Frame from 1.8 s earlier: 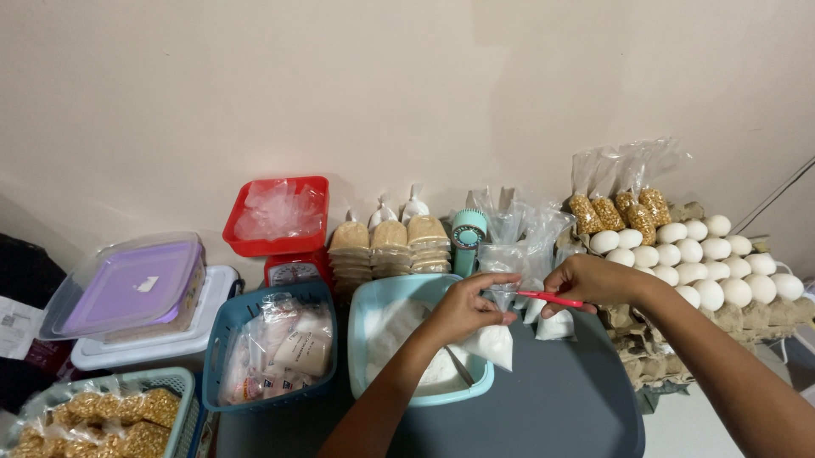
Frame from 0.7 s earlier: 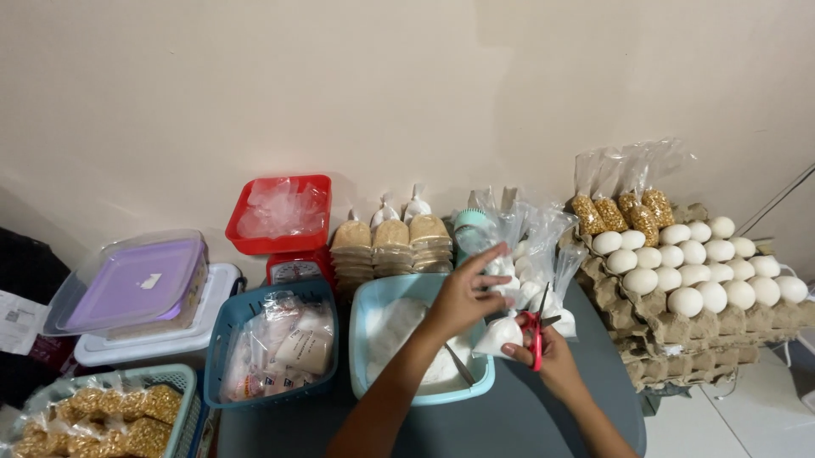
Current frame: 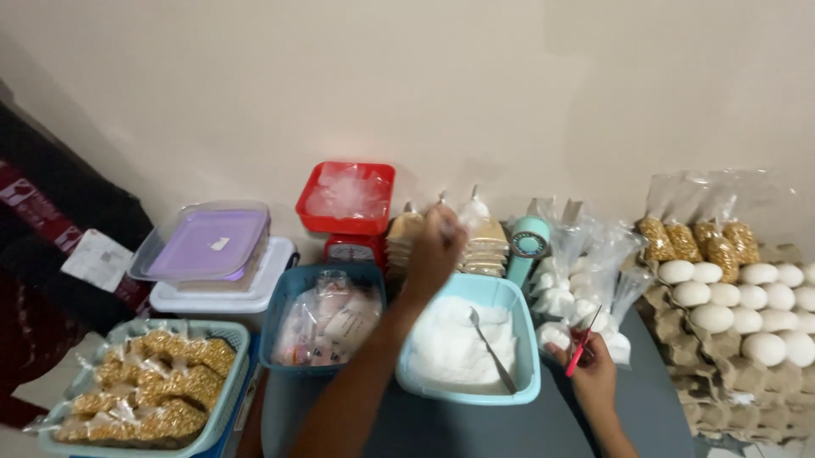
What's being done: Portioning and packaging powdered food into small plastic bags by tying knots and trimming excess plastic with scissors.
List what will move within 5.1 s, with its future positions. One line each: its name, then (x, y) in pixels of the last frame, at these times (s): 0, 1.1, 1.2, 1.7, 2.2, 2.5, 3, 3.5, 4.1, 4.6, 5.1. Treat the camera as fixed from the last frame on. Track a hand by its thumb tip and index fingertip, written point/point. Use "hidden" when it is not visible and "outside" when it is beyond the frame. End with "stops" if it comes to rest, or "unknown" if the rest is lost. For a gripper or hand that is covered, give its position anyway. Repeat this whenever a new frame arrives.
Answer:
red-handled scissors: (581, 346) (579, 350) (580, 350) (580, 352) (600, 351) (611, 353) (603, 353) (601, 351) (609, 350) (611, 350) (575, 364)
small knotted bag of white powder: (553, 338) (554, 340) (554, 339) (555, 341) (561, 341) (569, 349) (569, 355) (571, 350) (578, 349) (545, 272) (440, 178)
clear plastic offcut: (453, 223) (353, 186) (349, 190) stops
left hand: (461, 229)/(452, 227) (376, 188)/(374, 178) (370, 202)/(361, 200) (371, 173)/(365, 167) (524, 274)/(527, 275) (590, 324)/(575, 329) (587, 331)/(588, 325) (584, 322)/(587, 320) (587, 334)/(574, 333) (540, 254)/(546, 253) (437, 166)/(436, 167)
right hand: (550, 347)/(568, 334) (549, 351)/(568, 337) (550, 351)/(568, 339) (550, 351)/(567, 337) (561, 350)/(577, 334) (573, 353)/(581, 332) (569, 353)/(574, 331) (563, 355)/(575, 331) (568, 353)/(586, 329) (587, 344)/(584, 327) (551, 365)/(558, 342)

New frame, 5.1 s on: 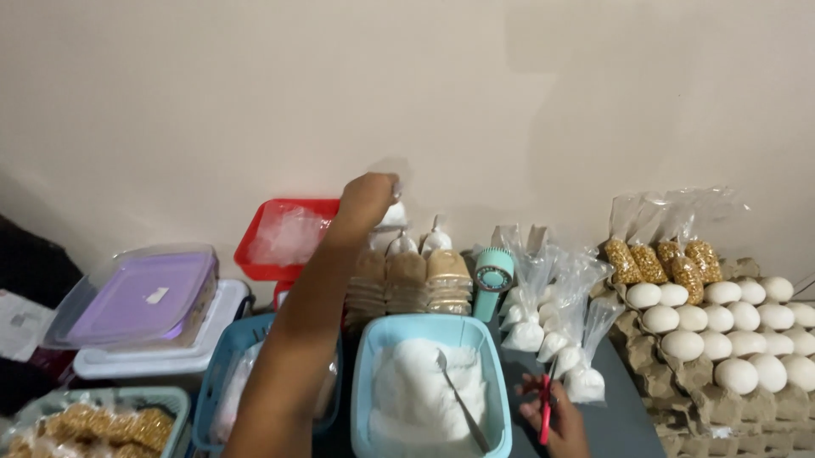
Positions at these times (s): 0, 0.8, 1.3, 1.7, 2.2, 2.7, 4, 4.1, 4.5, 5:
red-handled scissors: (546, 402) (543, 407) (543, 408) (543, 407) (548, 404) (554, 387) (580, 392) (617, 400) (641, 396) (630, 391)
small knotted bag of white powder: (391, 214) (382, 238) (378, 240) (376, 242) stops
left hand: (391, 198)/(390, 200) (366, 219)/(367, 227) (376, 229)/(373, 240) (378, 232)/(374, 243) (365, 204)/(368, 212) (344, 236)/(296, 193) (473, 297)/(440, 256) (511, 326)/(499, 302) (597, 381)/(594, 367) (594, 372)/(606, 373)
right hand: (522, 405)/(528, 378) (517, 413)/(524, 388) (518, 413)/(524, 387) (518, 411)/(522, 386) (524, 406)/(526, 380) (535, 394)/(533, 368) (569, 389)/(574, 376) (603, 390)/(614, 378) (622, 386)/(635, 381) (611, 382)/(622, 377)

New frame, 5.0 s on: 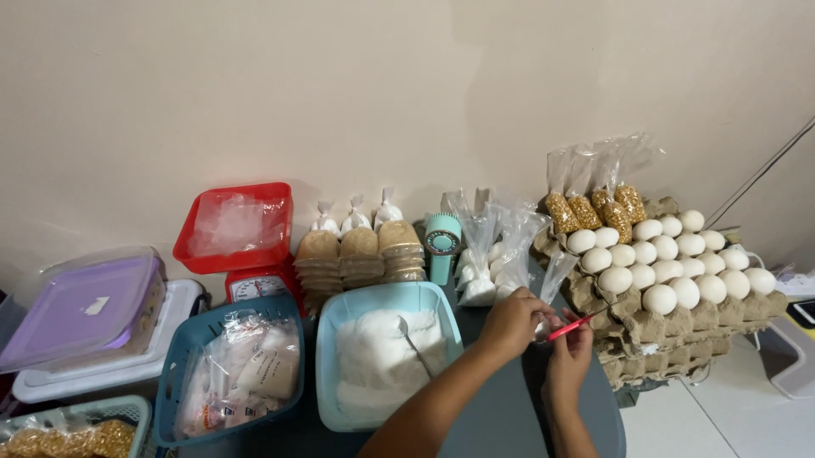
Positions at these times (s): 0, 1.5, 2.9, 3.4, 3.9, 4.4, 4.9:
red-handled scissors: (573, 326) (547, 335) (573, 221) (552, 217) (575, 293) (553, 301) (547, 298)
small knotted bag of white powder: (542, 326) (505, 328) (502, 335) (495, 320) (491, 320) (500, 335) (497, 339)
left hand: (541, 314)/(552, 313) (506, 303)/(523, 294) (520, 308)/(527, 299) (506, 298)/(516, 286) (498, 294)/(508, 271) (517, 314)/(520, 275) (512, 322)/(523, 280)
right hand: (556, 321)/(566, 315) (523, 330)/(523, 310) (528, 226)/(538, 230) (512, 229)/(521, 228) (562, 316)/(577, 317) (554, 327)/(582, 325) (547, 324)/(570, 320)

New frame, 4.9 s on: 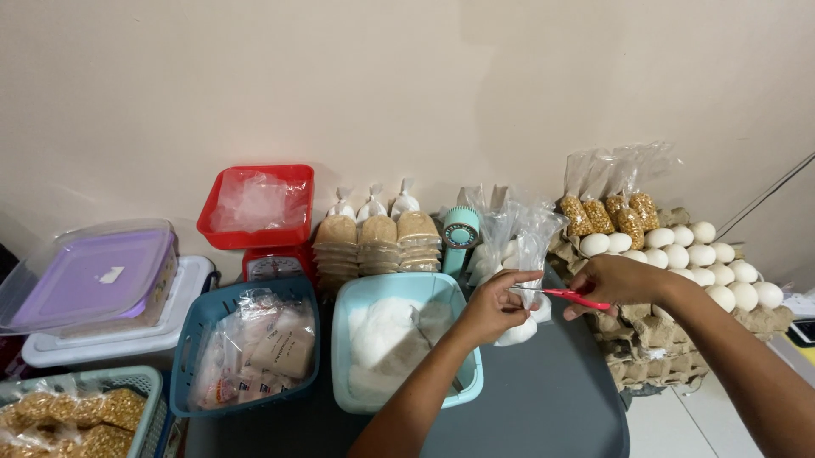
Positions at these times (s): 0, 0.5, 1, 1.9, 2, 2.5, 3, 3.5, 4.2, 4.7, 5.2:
red-handled scissors: (564, 294) (568, 296) (584, 302) (526, 330) (525, 330) (524, 332) (522, 332) (521, 333) (539, 334) (544, 334) (535, 338)
small knotted bag of white powder: (516, 329) (514, 328) (511, 320) (498, 328) (497, 328) (498, 329) (496, 330) (496, 331) (508, 331) (511, 313) (405, 171)
clear plastic offcut: hidden hidden (515, 245) (477, 229) (455, 214) (263, 185) (266, 195) (261, 197) (254, 201) stops
left hand: (528, 315)/(542, 275) (525, 312)/(540, 274) (529, 302)/(531, 263) (478, 240)/(468, 251) (456, 224)/(442, 223) (265, 176)/(263, 189) (281, 206)/(282, 212) (283, 158)/(281, 162) (516, 326)/(532, 330) (517, 312)/(528, 296) (403, 172)/(412, 153)
right hand: (562, 319)/(585, 317) (561, 317)/(574, 319) (574, 324)/(582, 323) (503, 341)/(511, 320) (503, 339)/(512, 324) (503, 340)/(512, 323) (500, 341)/(510, 327) (501, 341)/(510, 324) (512, 340)/(525, 322) (516, 340)/(529, 318) (512, 342)/(519, 331)

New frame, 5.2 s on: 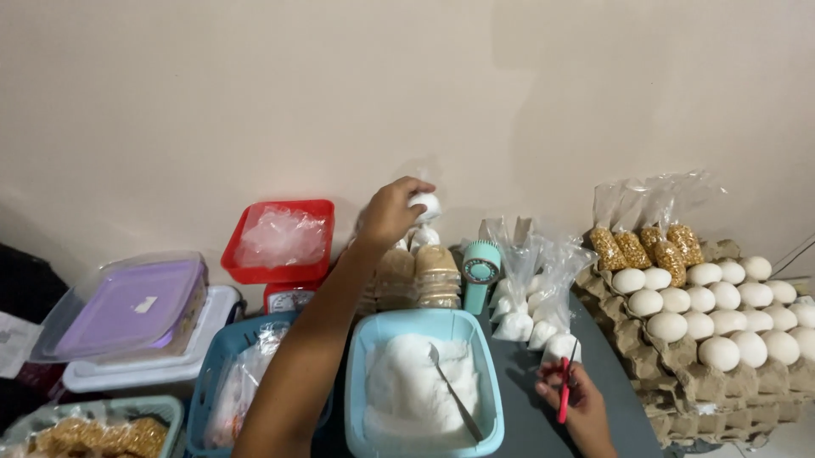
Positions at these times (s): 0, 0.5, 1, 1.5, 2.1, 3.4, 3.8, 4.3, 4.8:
red-handled scissors: (565, 383) (561, 387) (560, 387) (559, 385) (562, 386) (597, 378) (615, 378) (599, 365) (573, 291)
small knotted bag of white powder: (424, 206) (425, 225) (427, 235) stops
small knotted bag of white powder: (562, 349) (562, 349) (562, 349) (562, 349) (562, 349) (571, 352) (575, 372) (542, 374) (530, 369)
left hand: (421, 208)/(431, 189) (422, 224)/(432, 210) (410, 235)/(431, 234) (414, 237)/(434, 235) (417, 206)/(428, 205) (575, 354)/(580, 341) (586, 348)/(597, 345) (550, 349)/(556, 343) (541, 338)/(547, 334)
right hand: (539, 386)/(547, 374) (534, 389)/(541, 374) (533, 388)/(542, 379) (531, 386)/(535, 369) (535, 386)/(541, 370) (580, 362)/(589, 354) (588, 371)/(590, 353) (575, 360)/(564, 344) (535, 297)/(545, 301)

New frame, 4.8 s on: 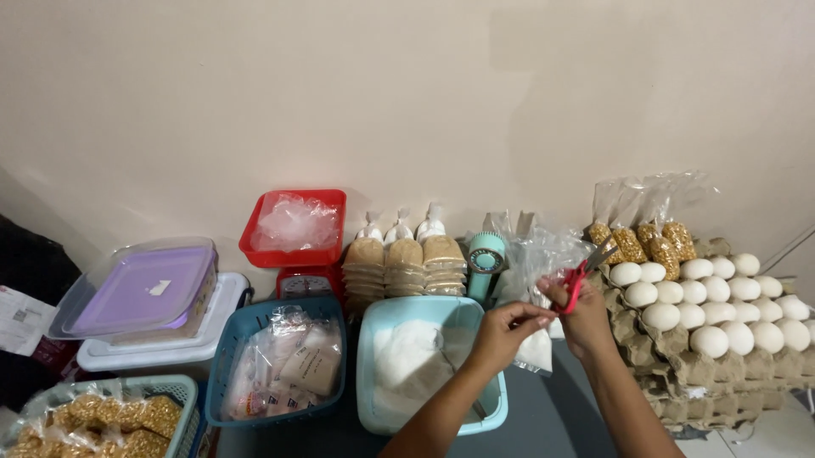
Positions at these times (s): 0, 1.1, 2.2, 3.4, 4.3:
red-handled scissors: (577, 277) (569, 270) (602, 334) (587, 323) (588, 329)
small knotted bag of white powder: (535, 350) (534, 341) (543, 358) (545, 367) (544, 369)
left hand: (547, 319)/(552, 316) (541, 313)/(547, 300) (553, 337)/(556, 301) (561, 350)/(566, 310) (561, 354)/(566, 312)
right hand: (540, 283)/(550, 287) (531, 273)/(548, 277) (601, 355)/(615, 353) (592, 346)/(607, 340) (592, 352)/(614, 347)

